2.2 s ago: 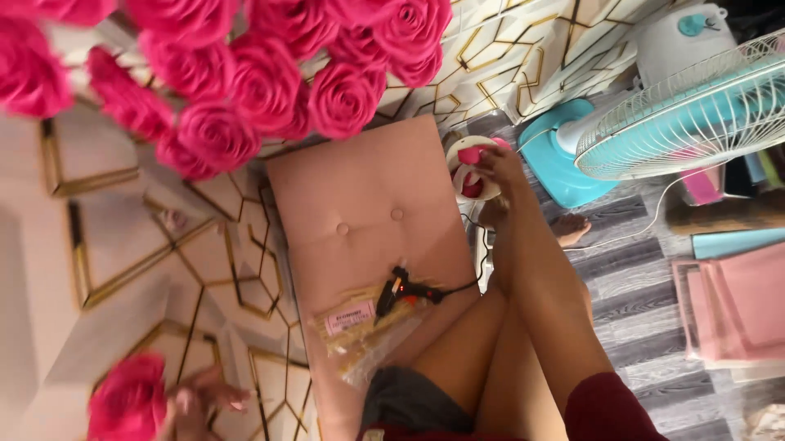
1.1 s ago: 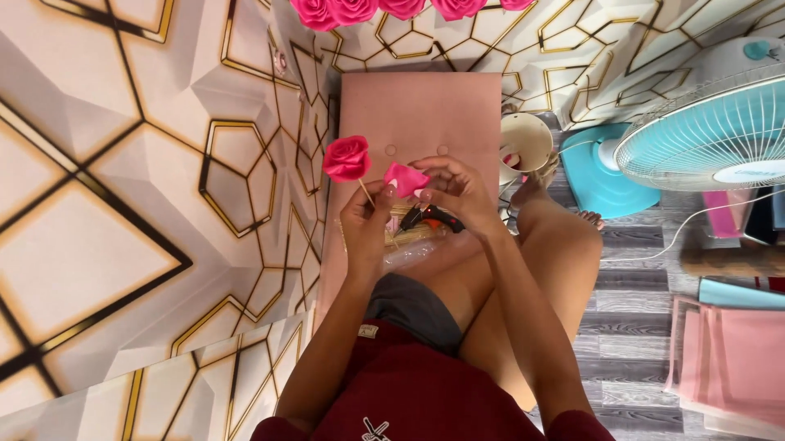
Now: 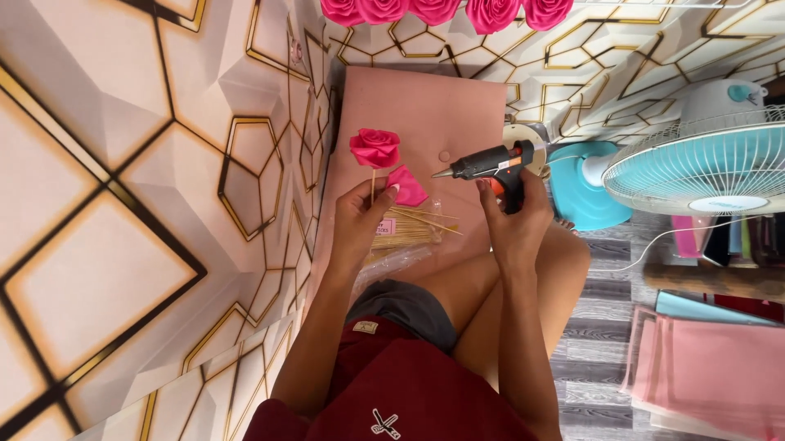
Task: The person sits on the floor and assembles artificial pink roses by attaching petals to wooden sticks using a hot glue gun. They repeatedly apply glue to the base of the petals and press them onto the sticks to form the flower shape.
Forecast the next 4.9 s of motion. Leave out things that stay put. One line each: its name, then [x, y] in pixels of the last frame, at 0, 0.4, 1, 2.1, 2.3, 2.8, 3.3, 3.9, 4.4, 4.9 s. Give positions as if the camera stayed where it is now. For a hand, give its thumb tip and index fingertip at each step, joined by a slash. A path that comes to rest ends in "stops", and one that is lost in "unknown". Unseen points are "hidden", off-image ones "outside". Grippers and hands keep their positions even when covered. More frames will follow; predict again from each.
pink satin rose on a stick: [374, 148] [391, 153] [403, 153] [378, 158] [378, 153] [366, 152] [341, 140] [336, 139] [330, 138] [326, 141]
pink satin petal: [408, 187] [420, 197] [424, 190] [412, 188] [414, 188] [406, 182] [389, 171] stops
black and orange hot glue gun: [493, 167] [480, 169] [483, 168] [483, 174] [486, 176] [487, 182] [482, 180] [476, 187] [495, 173] [467, 191]
left hand: [395, 189]/[397, 181] [407, 196]/[409, 191] [412, 196]/[415, 195] [390, 193]/[396, 189] [390, 192]/[395, 187] [383, 187]/[387, 183] [370, 172]/[375, 175] [365, 170]/[371, 164] [366, 171]/[373, 164] [369, 176]/[375, 169]
right hand: [483, 183]/[515, 174] [475, 186]/[505, 175] [480, 185]/[514, 172] [477, 190]/[514, 182] [481, 192]/[519, 186] [483, 198]/[520, 191] [480, 195]/[514, 191] [476, 205]/[507, 200] [485, 186]/[517, 186] [463, 203]/[490, 196]

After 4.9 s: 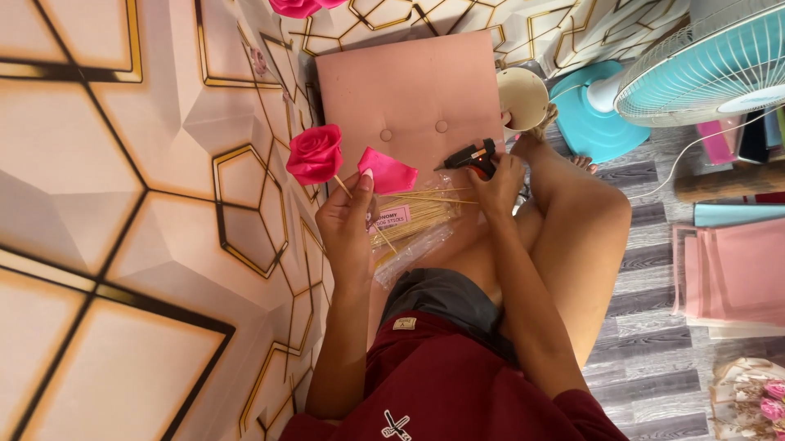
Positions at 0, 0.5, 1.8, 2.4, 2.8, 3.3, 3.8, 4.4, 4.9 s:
pink satin rose on a stick: [315, 154] [359, 166] [365, 167] [384, 168] [389, 164] [413, 197] [438, 231] stops
pink satin petal: [388, 173] [412, 173] [467, 176] [467, 224] [461, 224] [466, 255] [478, 261] [478, 261] [481, 255]
left hand: [369, 180]/[373, 169] [398, 184]/[401, 178] [378, 193]/[402, 195] [400, 202]/[427, 196] [398, 200]/[421, 183] unknown
right hand: [471, 171]/[497, 157] [415, 207]/[420, 203] [479, 190]/[485, 184] [475, 237]/[487, 234] [469, 238]/[479, 232] [478, 272]/[494, 260] [475, 283]/[493, 270] [473, 284]/[488, 276] [475, 275]/[489, 269]

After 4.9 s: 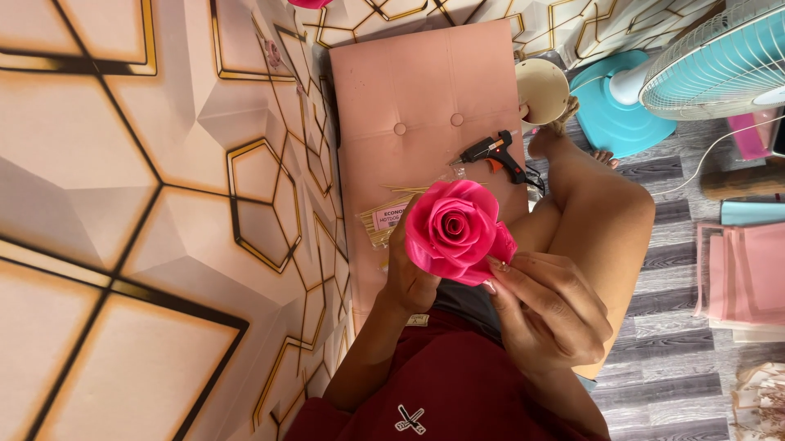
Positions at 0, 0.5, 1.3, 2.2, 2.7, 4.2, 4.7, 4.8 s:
pink satin rose on a stick: [453, 229] [452, 225] [448, 236] [458, 260] [462, 260] [473, 244] [483, 249] [490, 248]
left hand: [451, 244]/[451, 203] [453, 251]/[451, 205] [460, 264]/[458, 209] [468, 290]/[466, 224] [468, 298]/[466, 224] [458, 279]/[478, 207] [475, 289]/[483, 215] [479, 295]/[484, 221]
right hand: [488, 274]/[502, 268] [490, 268]/[504, 267] [489, 285]/[506, 270] [488, 299]/[516, 272] [493, 308]/[539, 244] [463, 270]/[577, 236] [473, 267]/[592, 230] [477, 264]/[597, 226]

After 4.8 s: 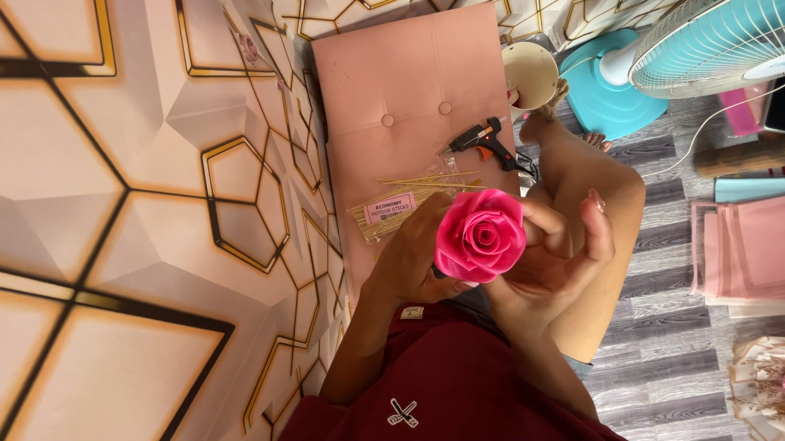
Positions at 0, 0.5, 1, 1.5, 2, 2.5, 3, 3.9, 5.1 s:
pink satin rose on a stick: [481, 235] [491, 232] [483, 227] [480, 219] [471, 213] [473, 225] [462, 238] [457, 239] [461, 247]
left hand: [472, 284]/[475, 209] [479, 251]/[479, 233] [460, 234]/[491, 224] [464, 225]/[486, 211] [473, 221]/[473, 198] [469, 231]/[472, 212] [471, 243]/[456, 223] [472, 246]/[464, 227] [477, 257]/[472, 230]
right hand: [469, 253]/[588, 208] [476, 260]/[600, 208] [476, 248]/[578, 213] [472, 242]/[568, 209] [465, 238]/[542, 199] [464, 244]/[546, 221] [458, 265]/[521, 197] [463, 274]/[471, 234] [501, 272]/[485, 261]

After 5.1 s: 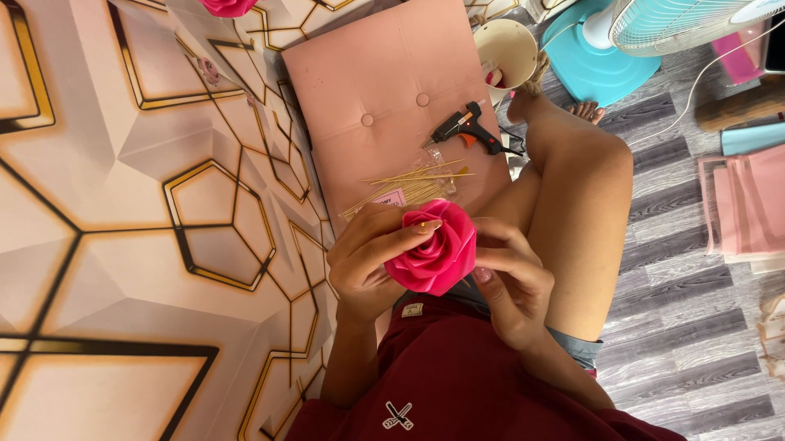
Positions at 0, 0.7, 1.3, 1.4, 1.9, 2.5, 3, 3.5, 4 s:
pink satin rose on a stick: [432, 246] [457, 282] [459, 287] [455, 281] [459, 268] [443, 228] [443, 226] [441, 225] [449, 216]
left hand: [442, 258]/[436, 230] [434, 292]/[460, 263] [435, 293]/[465, 270] [435, 298]/[462, 268] [457, 286]/[457, 269] [454, 241]/[455, 229] [455, 243]/[458, 236] [452, 242]/[457, 231] [454, 225]/[450, 203]
right hand: [479, 266]/[461, 257] [521, 281]/[481, 301] [506, 292]/[477, 299] [502, 292]/[476, 297] [515, 284]/[495, 238] [495, 234]/[475, 195] [506, 227]/[473, 201] [503, 240]/[460, 224] [492, 220]/[470, 195]

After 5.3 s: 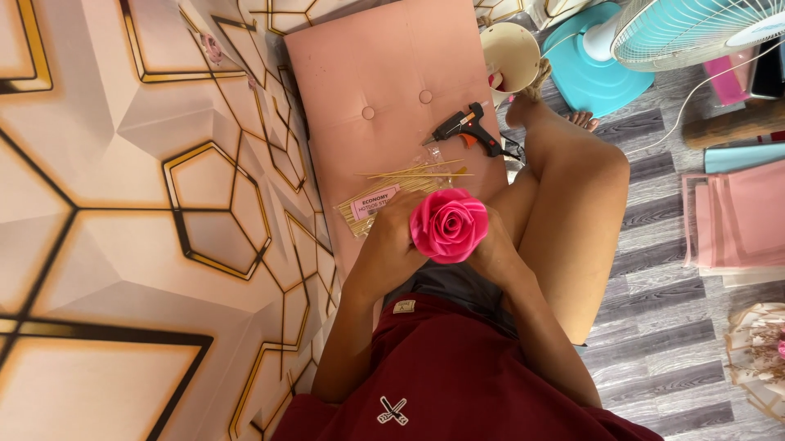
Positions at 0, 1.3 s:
right hand: [443, 232]/[445, 223] [601, 159]/[583, 130]

